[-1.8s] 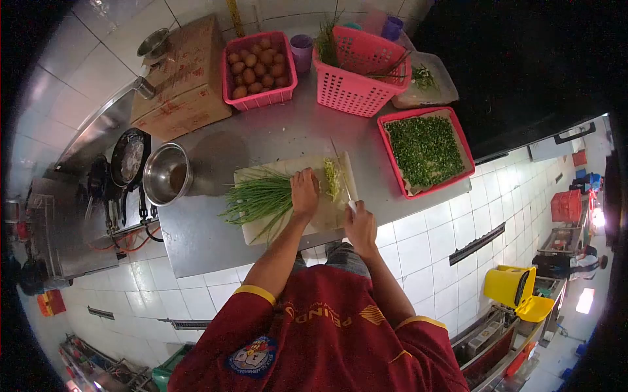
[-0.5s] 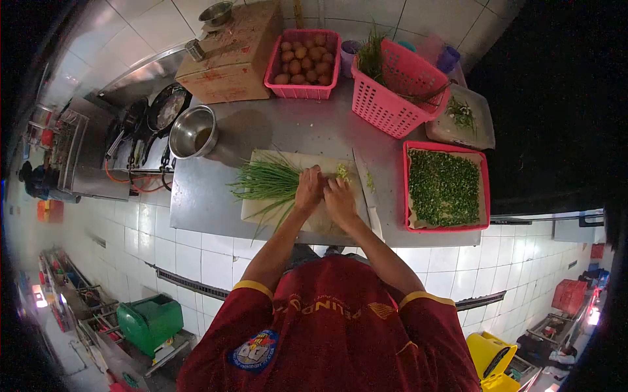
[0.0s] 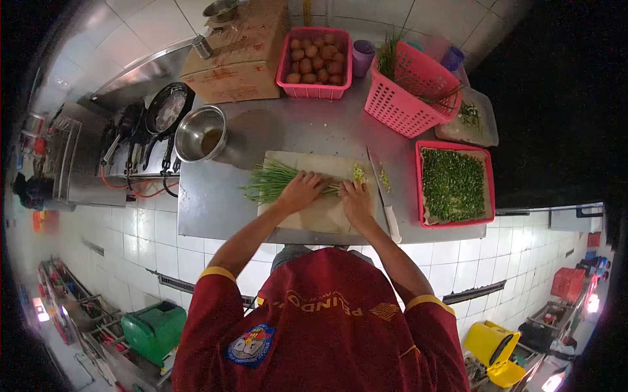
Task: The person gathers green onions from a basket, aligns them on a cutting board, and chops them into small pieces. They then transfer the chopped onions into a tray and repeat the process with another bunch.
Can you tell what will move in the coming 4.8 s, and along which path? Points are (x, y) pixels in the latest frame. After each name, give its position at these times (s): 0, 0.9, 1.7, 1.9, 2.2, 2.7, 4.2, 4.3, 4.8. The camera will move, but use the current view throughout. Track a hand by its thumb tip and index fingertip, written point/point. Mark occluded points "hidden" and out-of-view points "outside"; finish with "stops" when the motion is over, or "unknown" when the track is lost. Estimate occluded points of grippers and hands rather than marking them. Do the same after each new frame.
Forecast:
white-handled kitchen knife: (383, 193) (383, 193) (376, 192) (356, 198) (345, 200) (344, 203) (346, 198) (345, 190) (344, 195)
left hand: (320, 196)/(327, 178) (326, 176)/(322, 173) stops
right hand: (341, 196)/(343, 185) (344, 197)/(344, 186) (369, 213)/(375, 216) (346, 217)/(353, 220) (337, 218)/(345, 220) (335, 223)/(345, 228) (334, 220)/(343, 220) (337, 210)/(345, 213) (333, 218)/(341, 222)

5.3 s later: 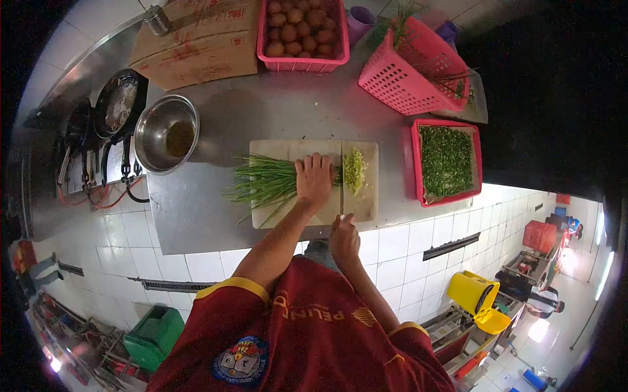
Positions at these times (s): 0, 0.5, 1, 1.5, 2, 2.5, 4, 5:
white-handled kitchen knife: (342, 192) (343, 197) (344, 191) (343, 184) (349, 182) (338, 185) (340, 178) (337, 196)
right hand: (338, 220)/(343, 223) (339, 225)/(347, 228) (342, 218)/(353, 218) (342, 208)/(351, 209) (353, 207)/(362, 210) (331, 212)/(340, 213) (338, 202)/(348, 202) (335, 222)/(345, 226)

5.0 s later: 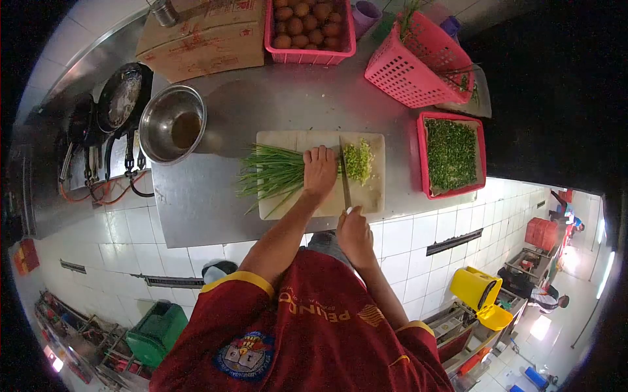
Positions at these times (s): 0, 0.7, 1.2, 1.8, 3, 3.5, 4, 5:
white-handled kitchen knife: (345, 186) (344, 185) (344, 168) (339, 157) (382, 162) (388, 169) (388, 169) (383, 165)
bunch of green onions: (290, 170) (290, 169) (290, 169) (290, 169) (285, 178) (287, 179) (280, 182) (278, 178)
left hand: (331, 160)/(328, 152) (331, 159)/(326, 152) (329, 159)/(327, 154) (331, 160)/(327, 154) (327, 165)/(323, 161) (327, 167)/(324, 164) (320, 176)/(317, 167) (319, 167)/(312, 158)
right hand: (343, 212)/(353, 216) (342, 213)/(351, 215) (342, 194)/(352, 195) (337, 182)/(345, 183) (389, 185)/(397, 182) (342, 188)/(342, 171) (335, 182)/(332, 172) (392, 194)/(401, 187)

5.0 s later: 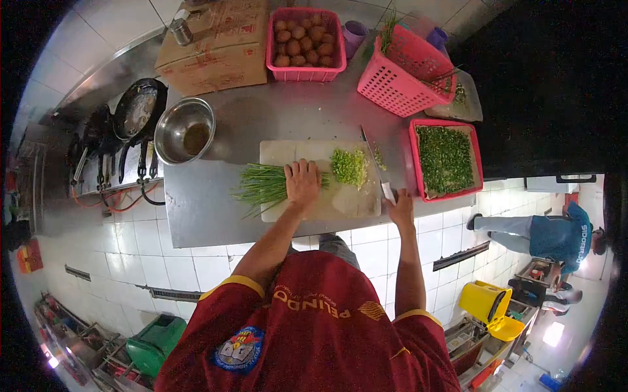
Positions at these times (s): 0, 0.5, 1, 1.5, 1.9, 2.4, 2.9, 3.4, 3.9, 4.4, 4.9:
white-handled kitchen knife: (379, 171) (363, 178) (332, 187) (330, 193) (333, 195) (331, 183) (329, 199) (329, 187) (328, 172) (326, 173) (326, 183)
right hand: (388, 199)/(397, 191) (358, 205)/(364, 205) (329, 210)/(338, 215) (330, 220)/(338, 225) (331, 218)/(339, 225) (326, 206)/(334, 208) (325, 224)/(336, 229) (327, 208)/(336, 214) (325, 193)/(334, 196) (322, 195)/(331, 199) (320, 207)/(329, 210)

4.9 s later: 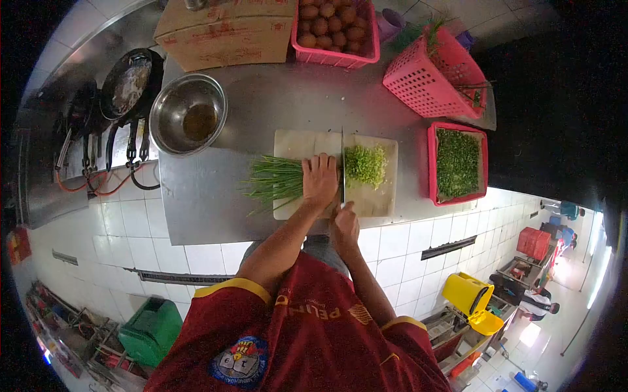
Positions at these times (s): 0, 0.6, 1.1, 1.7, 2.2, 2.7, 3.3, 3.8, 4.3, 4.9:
white-handled kitchen knife: (343, 180) (342, 186) (344, 201) (345, 189) (342, 167) (339, 185) (339, 173) (374, 182) (403, 183) (399, 180)
pile of chopped green onion: (365, 165) (365, 165) (365, 165) (365, 165) (365, 165) (365, 165) (365, 165) (381, 169) (375, 167) (375, 167)
right hand: (337, 207)/(345, 209) (337, 211)/(344, 216) (341, 226)/(348, 230) (344, 212)/(352, 215) (340, 192)/(350, 192) (333, 213)/(339, 217) (337, 198)/(344, 198) (369, 205)/(373, 206) (395, 209)/(401, 208) (391, 203)/(396, 200)

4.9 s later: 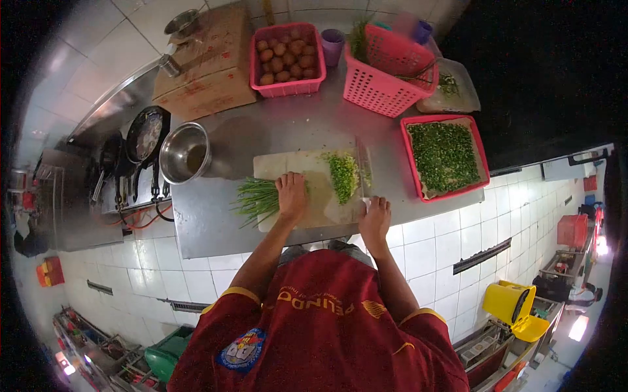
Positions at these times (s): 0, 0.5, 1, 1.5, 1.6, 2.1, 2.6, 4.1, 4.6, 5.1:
left hand: (303, 181)/(299, 177) (302, 184)/(299, 175) (294, 205)/(299, 180) (296, 200)/(299, 182) (295, 200)/(299, 182) (292, 200)/(300, 181) (294, 198)/(299, 181) (308, 193)/(308, 179) (306, 182)/(300, 172) (303, 182)/(299, 171)
right hand: (363, 204)/(370, 201) (313, 196)/(311, 188) (312, 193)/(307, 183) (308, 201)/(306, 181) (307, 199)/(308, 180) (311, 203)/(312, 201) (305, 180)/(305, 177) (319, 196)/(319, 183) stops

